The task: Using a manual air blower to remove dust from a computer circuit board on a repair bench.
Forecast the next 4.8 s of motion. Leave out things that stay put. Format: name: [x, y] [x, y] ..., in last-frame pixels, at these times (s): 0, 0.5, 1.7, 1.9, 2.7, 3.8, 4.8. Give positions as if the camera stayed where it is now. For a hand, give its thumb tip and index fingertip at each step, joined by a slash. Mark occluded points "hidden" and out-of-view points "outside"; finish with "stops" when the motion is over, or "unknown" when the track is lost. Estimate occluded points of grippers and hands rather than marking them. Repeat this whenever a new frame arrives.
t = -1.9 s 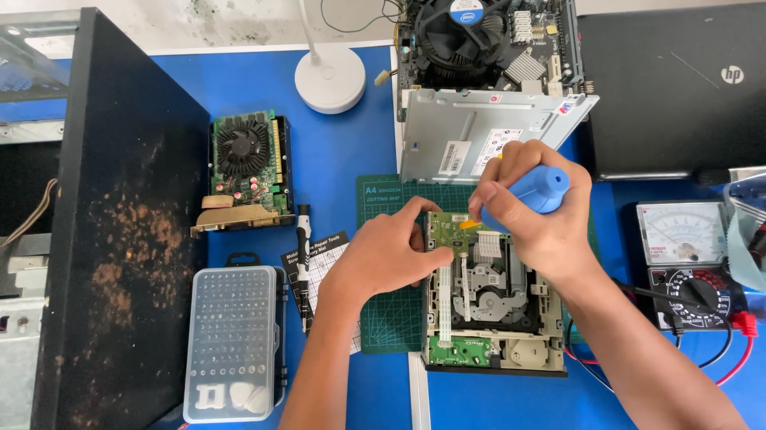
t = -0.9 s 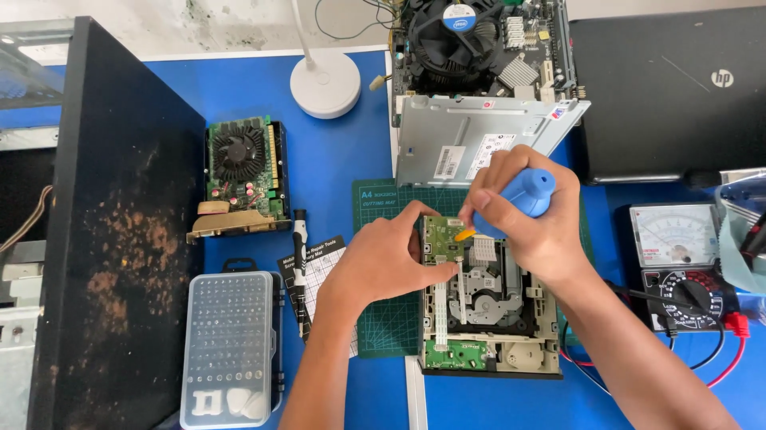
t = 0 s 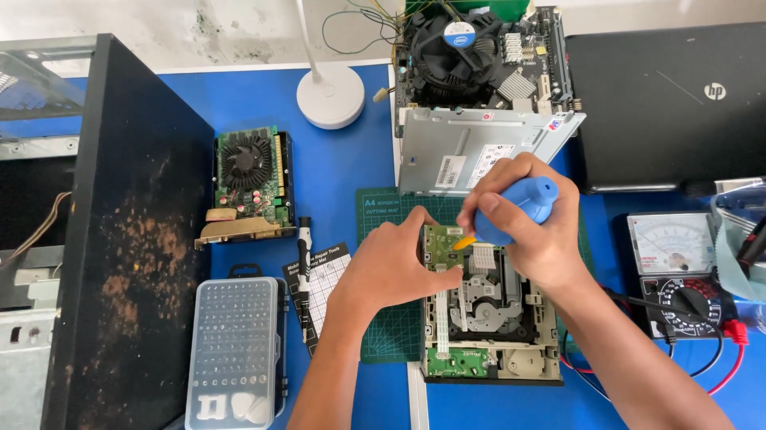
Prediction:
blue rubber air blower with yellow nozzle: [521, 205] [524, 209] [530, 204] [533, 202] [547, 198] [554, 196] [552, 195]
left hand: [470, 279]/[437, 233] [469, 282]/[432, 235] [463, 275]/[431, 229] [464, 274]/[431, 229] [458, 273]/[430, 229] stops
right hand: [478, 200]/[494, 212] [480, 199]/[502, 218] [489, 188]/[508, 207] [492, 184]/[518, 211] [503, 185]/[528, 208] [513, 179]/[539, 203] [514, 175]/[535, 200]

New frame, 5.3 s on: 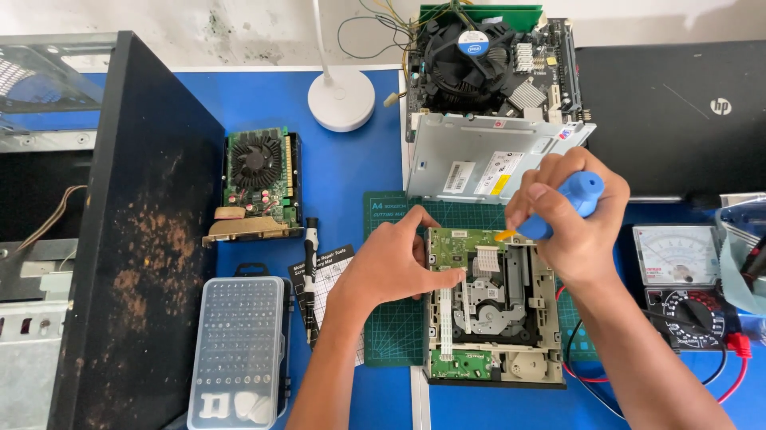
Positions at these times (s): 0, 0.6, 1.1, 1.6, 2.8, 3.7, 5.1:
blue rubber air blower with yellow nozzle: [569, 201] [563, 202] [553, 205] [558, 211] [560, 199] stops
right hand: [529, 183]/[546, 205] [525, 183]/[534, 199] [512, 195]/[524, 209] [516, 206]/[541, 224] [526, 181]/[534, 195] [522, 186]/[531, 198] [524, 186]/[537, 204]

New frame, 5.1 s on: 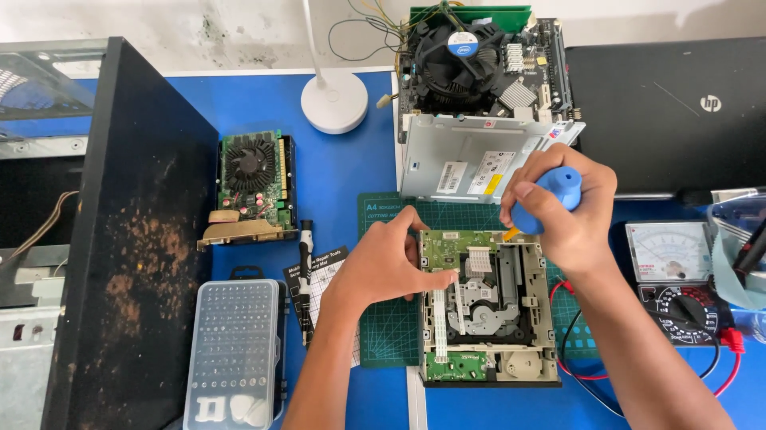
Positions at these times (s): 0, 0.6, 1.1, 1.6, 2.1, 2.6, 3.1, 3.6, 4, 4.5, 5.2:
right hand: [515, 186]/[528, 203] [510, 185]/[522, 203] [512, 197]/[528, 214] [506, 184]/[507, 199] [516, 183]/[519, 200] [530, 179]/[540, 200] [513, 176]/[523, 199] [520, 176]/[527, 201] [518, 177]/[527, 201] [518, 166]/[522, 190] [521, 175]/[535, 203]

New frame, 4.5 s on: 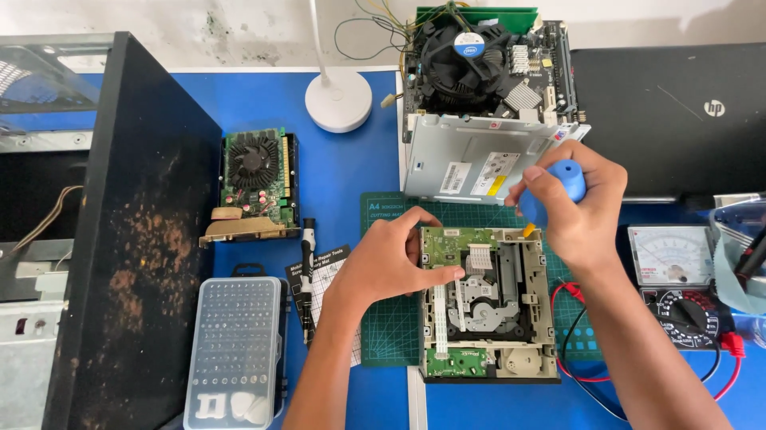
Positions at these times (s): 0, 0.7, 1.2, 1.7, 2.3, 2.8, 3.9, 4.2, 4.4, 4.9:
blue rubber air blower with yellow nozzle: [557, 189] [561, 192] [554, 194] [558, 195] [550, 205] [557, 204] [540, 214] [537, 211] [540, 210] [558, 197]
right hand: [524, 166]/[527, 190] [526, 175]/[539, 204] [520, 176]/[522, 201] [533, 175]/[536, 199] [528, 186]/[534, 209] [532, 185]/[541, 211] [506, 213]/[518, 230] [501, 205]/[509, 225] [509, 202]/[515, 217] [526, 189]/[527, 201]

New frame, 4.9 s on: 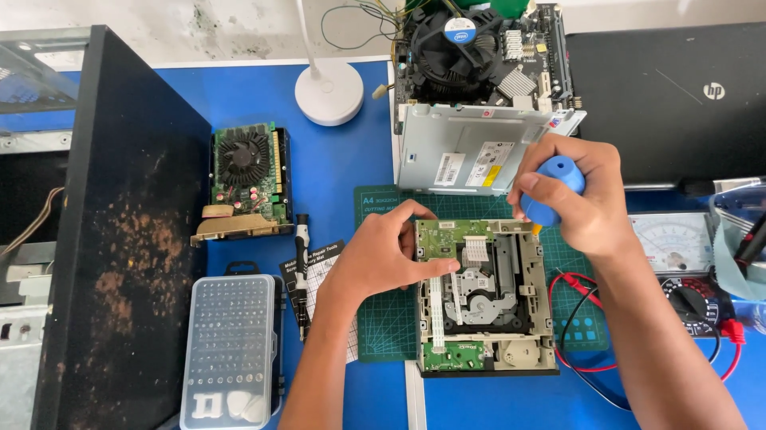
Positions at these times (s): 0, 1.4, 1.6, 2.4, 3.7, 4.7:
blue rubber air blower with yellow nozzle: [554, 188] [548, 195] [550, 197] [529, 203] [521, 213] [519, 208]
right hand: [521, 180]/[522, 193] [522, 196]/[523, 208] [520, 196]/[533, 210] [493, 198]/[502, 218] [487, 210]/[491, 227] [485, 207]/[496, 224]

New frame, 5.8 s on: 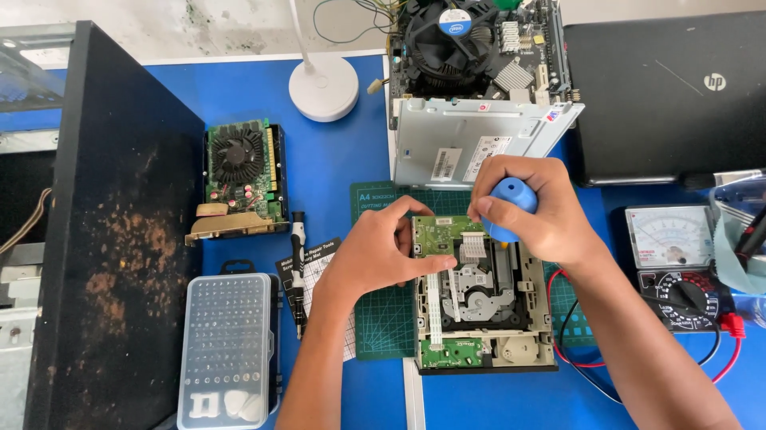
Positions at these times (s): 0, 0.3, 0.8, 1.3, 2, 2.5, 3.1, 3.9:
blue rubber air blower with yellow nozzle: [510, 205] [516, 204] [508, 207] [517, 204] [519, 202] [529, 205] [523, 203] [544, 192]
right hand: [477, 200]/[482, 219] [482, 201]/[498, 217] [476, 201]/[480, 220] [483, 201]/[499, 221] [488, 188]/[500, 214] [501, 190]/[516, 216] [495, 191]/[505, 214] [511, 180]/[528, 203]

